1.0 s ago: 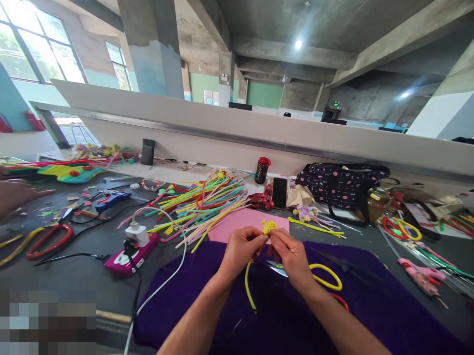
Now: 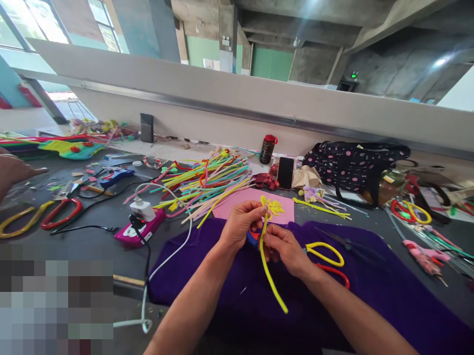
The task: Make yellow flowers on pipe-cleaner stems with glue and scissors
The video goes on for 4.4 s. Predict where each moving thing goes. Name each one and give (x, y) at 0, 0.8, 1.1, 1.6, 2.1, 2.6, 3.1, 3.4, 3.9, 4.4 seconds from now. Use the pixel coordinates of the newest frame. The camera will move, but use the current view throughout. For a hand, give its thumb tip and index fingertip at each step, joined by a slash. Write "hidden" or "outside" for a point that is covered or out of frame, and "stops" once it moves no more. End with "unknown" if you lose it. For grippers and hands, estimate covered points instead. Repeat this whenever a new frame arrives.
yellow pipe-cleaner flower stem: (264, 258) (244, 247) (234, 247) (261, 235) (253, 247) (269, 231) (263, 237) (262, 235) (242, 239) (254, 244)
blue hot glue gun: (253, 240) (253, 240) (240, 236) (283, 211) (294, 224) (302, 227) (310, 229) (311, 229) (309, 230) (303, 231)
left hand: (266, 209)/(265, 213) (244, 197)/(246, 205) (241, 198)/(240, 206) (247, 199)/(248, 204) (258, 205)/(254, 211) (261, 208)/(263, 206) (259, 209)/(258, 209) (260, 208)/(255, 211) (259, 206)/(250, 209) (262, 209)/(255, 211)
right hand: (264, 235)/(264, 244) (252, 248)/(253, 234) (248, 248)/(253, 236) (293, 213)/(278, 209) (301, 233)/(283, 225) (306, 233)/(286, 230) (311, 232)/(288, 235) (312, 232)/(289, 233) (310, 232)/(289, 230) (303, 236)/(285, 230)

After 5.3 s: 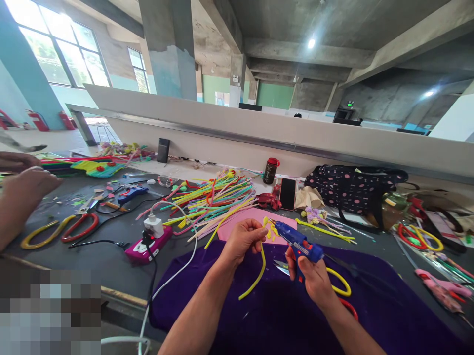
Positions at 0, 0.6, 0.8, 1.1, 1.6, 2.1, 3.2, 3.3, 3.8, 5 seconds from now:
yellow pipe-cleaner flower stem: (263, 266) (263, 265) (263, 265) (262, 266) (263, 266) (262, 266) (262, 265) (262, 266) (238, 258) (262, 261)
blue hot glue gun: (298, 245) (297, 245) (296, 244) (297, 246) (297, 245) (300, 245) (299, 245) (296, 245) (269, 243) (264, 263)
left hand: (268, 229)/(262, 232) (268, 229)/(262, 232) (267, 229)/(262, 232) (267, 228)/(261, 231) (267, 229)/(261, 232) (267, 229)/(261, 232) (267, 228)/(262, 232) (267, 229)/(262, 232) (247, 217)/(243, 223) (269, 227)/(265, 234)
right hand: (298, 257)/(288, 256) (296, 257)/(286, 258) (295, 258)/(285, 259) (295, 259)/(286, 260) (295, 258)/(285, 261) (297, 258)/(288, 259) (296, 259)/(286, 259) (295, 260)/(285, 258) (270, 259)/(272, 243) (282, 231)/(282, 233)

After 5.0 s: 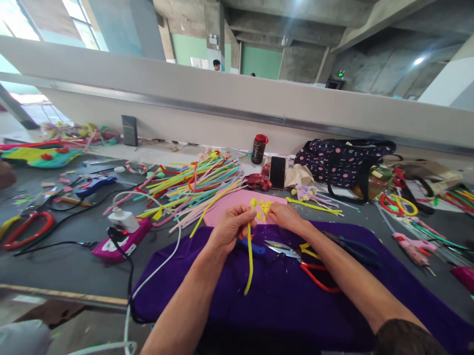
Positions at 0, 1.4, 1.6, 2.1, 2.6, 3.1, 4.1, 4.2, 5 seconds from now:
yellow pipe-cleaner flower stem: (250, 248) (264, 261) (264, 262) (265, 266) (264, 265) (260, 269) (265, 257) (266, 258) (265, 269)
small yellow petal piece: (266, 209) (267, 218) stops
left hand: (256, 212)/(252, 219) (263, 216)/(260, 222) (264, 218)/(261, 223) (263, 215)/(262, 225) (266, 219)/(263, 227) (267, 221)/(264, 229) (264, 218)/(262, 224) (264, 218)/(262, 224) (268, 221)/(265, 228)
right hand: (272, 213)/(271, 215) (271, 220)/(270, 218) (269, 221)/(268, 219) (276, 209)/(269, 212) (270, 222)/(269, 224) (272, 224)/(271, 225) (272, 217)/(267, 210) (272, 216)/(268, 212) (272, 220)/(270, 216)

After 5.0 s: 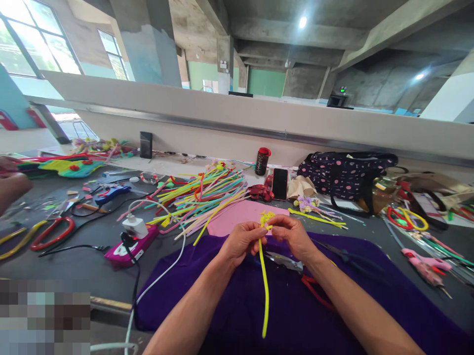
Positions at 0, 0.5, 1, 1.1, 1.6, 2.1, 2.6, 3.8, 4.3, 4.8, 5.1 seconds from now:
yellow pipe-cleaner flower stem: (264, 278) (264, 275) (261, 280) (261, 281) (235, 272) (232, 273) (234, 276) (233, 267) (241, 266) stops
small yellow petal piece: (268, 227) (268, 228) (268, 228) (269, 229) (269, 227) (273, 234) (274, 238) (271, 229) stops
left hand: (268, 230)/(265, 237) (268, 232)/(264, 237) (268, 233)/(265, 238) (268, 232)/(264, 238) (269, 235)/(270, 242) (272, 242)/(272, 250) (274, 246)/(270, 253) (269, 235)/(270, 245) (270, 234)/(267, 224) (270, 234)/(270, 229) (270, 236)/(269, 233)
right hand: (273, 229)/(271, 226) (272, 231)/(275, 233) (273, 230)/(271, 232) (272, 230)/(271, 231) (281, 223)/(280, 225) (279, 230)/(278, 233) (278, 234)/(278, 239) (273, 240)/(268, 223) (273, 235)/(268, 224) (276, 228)/(272, 222) (278, 225)/(272, 224)

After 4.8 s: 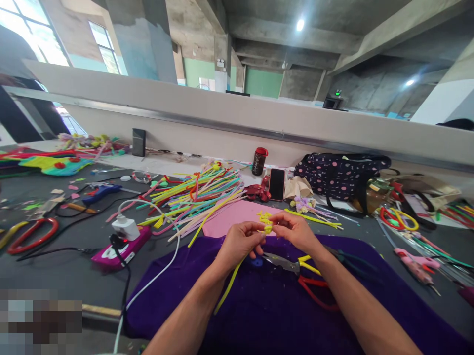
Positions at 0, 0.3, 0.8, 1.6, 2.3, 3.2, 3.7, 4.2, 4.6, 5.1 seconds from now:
yellow pipe-cleaner flower stem: (238, 268) (236, 272) (238, 270) (238, 270) (241, 260) (265, 262) (276, 262) (266, 263) (262, 263) (260, 261)
small yellow petal piece: (267, 228) (269, 230) (269, 237) (267, 229) (262, 219) (265, 220) (263, 225) stops
left hand: (267, 235)/(267, 230) (267, 237)/(266, 234) (267, 241)/(267, 240) (268, 237)/(265, 235) (256, 224)/(254, 212) (261, 227)/(265, 220) (264, 235)/(265, 243) (264, 232)/(263, 238) (260, 232)/(261, 236) (261, 229)/(258, 235)
right hand: (273, 229)/(269, 223) (275, 226)/(270, 225) (273, 234)/(270, 237) (271, 230)/(269, 240) (266, 228)/(265, 232) (262, 236)/(260, 243) (264, 244)/(259, 250) (271, 230)/(271, 233) (267, 231)/(270, 237) (269, 229)/(272, 232)

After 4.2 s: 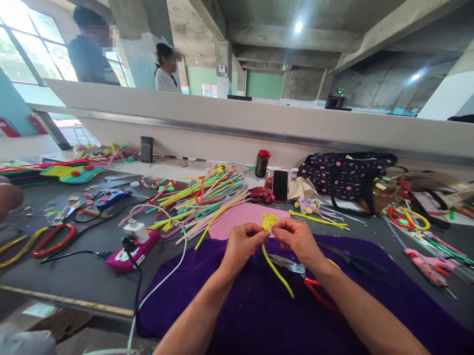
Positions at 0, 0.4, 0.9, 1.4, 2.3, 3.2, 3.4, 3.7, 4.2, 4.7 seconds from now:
yellow pipe-cleaner flower stem: (270, 263) (267, 264) (265, 262) (259, 262) (252, 268) (258, 269) (258, 268) (257, 269) (253, 268) (252, 271)

